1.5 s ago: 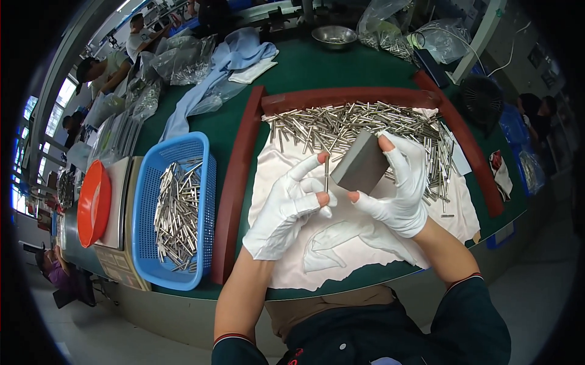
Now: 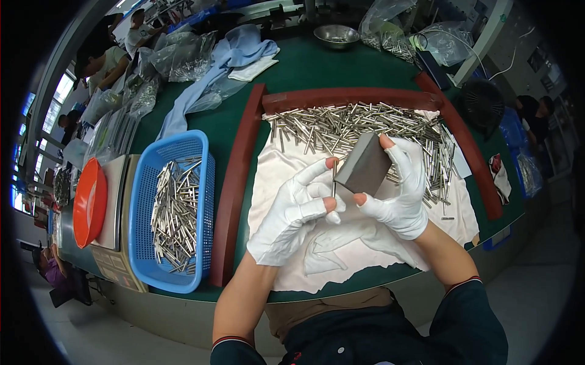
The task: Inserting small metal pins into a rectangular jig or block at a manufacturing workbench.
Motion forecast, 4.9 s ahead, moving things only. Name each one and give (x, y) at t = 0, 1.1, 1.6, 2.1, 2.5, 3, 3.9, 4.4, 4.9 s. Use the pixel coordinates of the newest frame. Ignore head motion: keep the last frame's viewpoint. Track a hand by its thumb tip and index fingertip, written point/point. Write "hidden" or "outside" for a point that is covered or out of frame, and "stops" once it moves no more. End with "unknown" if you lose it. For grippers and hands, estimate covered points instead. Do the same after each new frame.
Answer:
small silver metal pin: (334, 179) (335, 176) (338, 182) (331, 175) (340, 182) hidden hidden (338, 186) (339, 190)
left hand: (335, 206)/(332, 165) (334, 204)/(331, 159) (340, 208)/(336, 168) (328, 197)/(329, 157) (335, 202)/(337, 163) (341, 208)/(338, 170) (345, 214)/(344, 175) (343, 210)/(336, 165) (343, 212)/(340, 168)
right hand: (347, 197)/(379, 134) (351, 195)/(384, 137) (348, 198)/(380, 140) (356, 188)/(387, 131) (345, 193)/(374, 133) (346, 193)/(371, 133) (345, 197)/(370, 134) (354, 195)/(376, 134) (350, 199)/(366, 138)

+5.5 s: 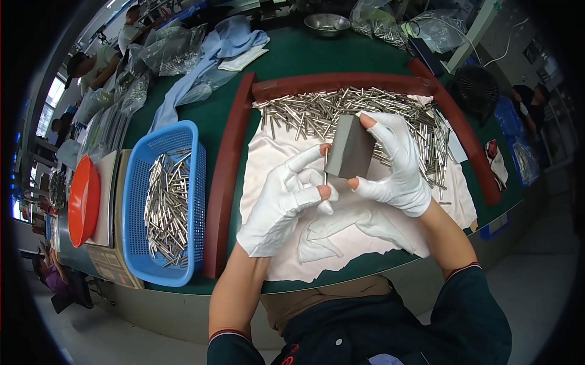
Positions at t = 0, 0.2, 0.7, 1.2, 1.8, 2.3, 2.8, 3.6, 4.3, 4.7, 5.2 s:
dark gray rectangular block: (350, 147) (358, 139) (359, 140) (358, 136) (348, 146) (343, 147) (344, 149) (360, 137) (352, 138) (346, 146) (354, 148)
left hand: (330, 193)/(324, 150) (332, 192)/(324, 148) (330, 191)/(320, 148) (330, 188)/(317, 145) (330, 189)/(321, 150) (335, 191)/(324, 150) (331, 190)/(319, 148) (332, 184)/(317, 139) (336, 188)/(328, 148) (339, 193)/(332, 156) (330, 188)/(328, 153)
right hand: (347, 179)/(358, 118) (349, 175)/(368, 111) (350, 173)/(368, 112) (351, 170)/(368, 110) (338, 180)/(359, 117) (339, 180)/(358, 115) (342, 178)/(358, 117) (354, 168)/(372, 109) (345, 172)/(369, 109) (341, 174)/(363, 111) (346, 176)/(362, 116)

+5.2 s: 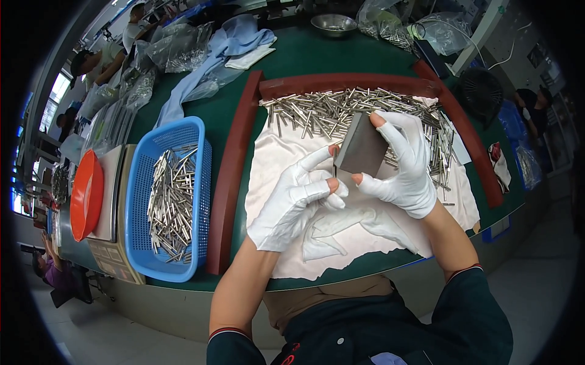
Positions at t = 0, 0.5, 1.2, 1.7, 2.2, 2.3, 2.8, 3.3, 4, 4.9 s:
dark gray rectangular block: (361, 146) (360, 149) (357, 147) (357, 143) (360, 142) (357, 144) (357, 146) (358, 147) (373, 137) (369, 149)
small silver metal pin: (335, 164) (339, 168) (340, 168) (339, 166) (336, 164) (339, 165) (339, 168) (338, 167) (336, 161) (299, 159)
left hand: (337, 185)/(335, 151) (343, 190)/(342, 160) (342, 188)/(333, 149) (345, 187)/(331, 150) (344, 187)/(327, 145) (344, 186)/(328, 145) (344, 191)/(333, 148) (343, 189)/(333, 146) (341, 186)/(330, 143) (315, 183)/(298, 138)
right hand: (353, 174)/(370, 114) (351, 180)/(368, 119) (353, 178)/(369, 117) (349, 176)/(372, 114) (353, 174)/(376, 113) (352, 175)/(374, 115) (352, 179)/(371, 115) (357, 177)/(370, 117) (367, 169)/(379, 111) (350, 169)/(373, 112)

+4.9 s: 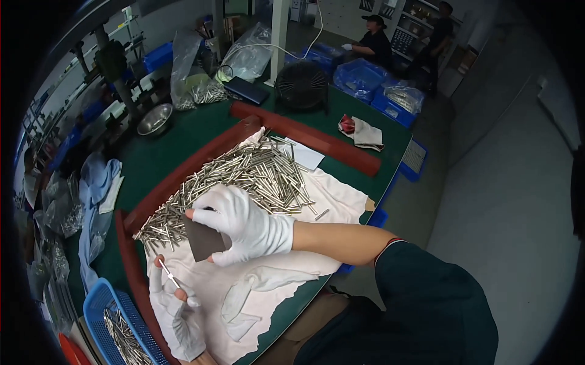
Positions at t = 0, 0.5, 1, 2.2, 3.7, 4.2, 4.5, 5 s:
dark gray rectangular block: (206, 237) (196, 232) (196, 236) (200, 238) (190, 237) (200, 226) (198, 236) (197, 240)
small silver metal pin: (170, 276) (189, 262) (191, 260) (199, 260) (174, 272) (189, 258) (193, 256) (196, 259)
left hand: (187, 289)/(164, 257) (193, 282)/(183, 246) (198, 280)/(184, 247) (208, 278)/(192, 247) (184, 281)/(156, 260) (201, 274)/(177, 249) (206, 273)/(181, 247) (207, 275)/(187, 248)
right hand: (208, 258)/(185, 211) (213, 253)/(187, 206) (215, 258)/(186, 213) (218, 258)/(186, 216) (199, 261)/(178, 217) (213, 247)/(192, 202) (214, 255)/(188, 213) (217, 259)/(184, 220)

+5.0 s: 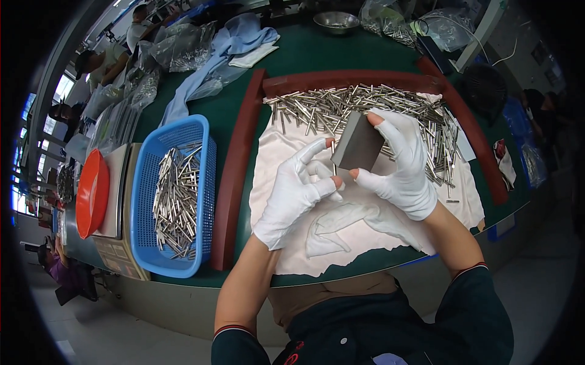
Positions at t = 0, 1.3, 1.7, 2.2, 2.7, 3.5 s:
dark gray rectangular block: (358, 143) (356, 145) (374, 129) (357, 142) (360, 143) (364, 140)
left hand: (339, 181)/(327, 143) (342, 185)/(329, 146) (335, 176)/(316, 137) (337, 178)/(320, 137) (342, 187)/(331, 146) (338, 182)/(324, 143)
right hand: (358, 172)/(365, 116) (358, 172)/(362, 118) (364, 156)/(389, 105) (354, 169)/(369, 115) (360, 173)/(363, 116) (362, 165)/(377, 115)

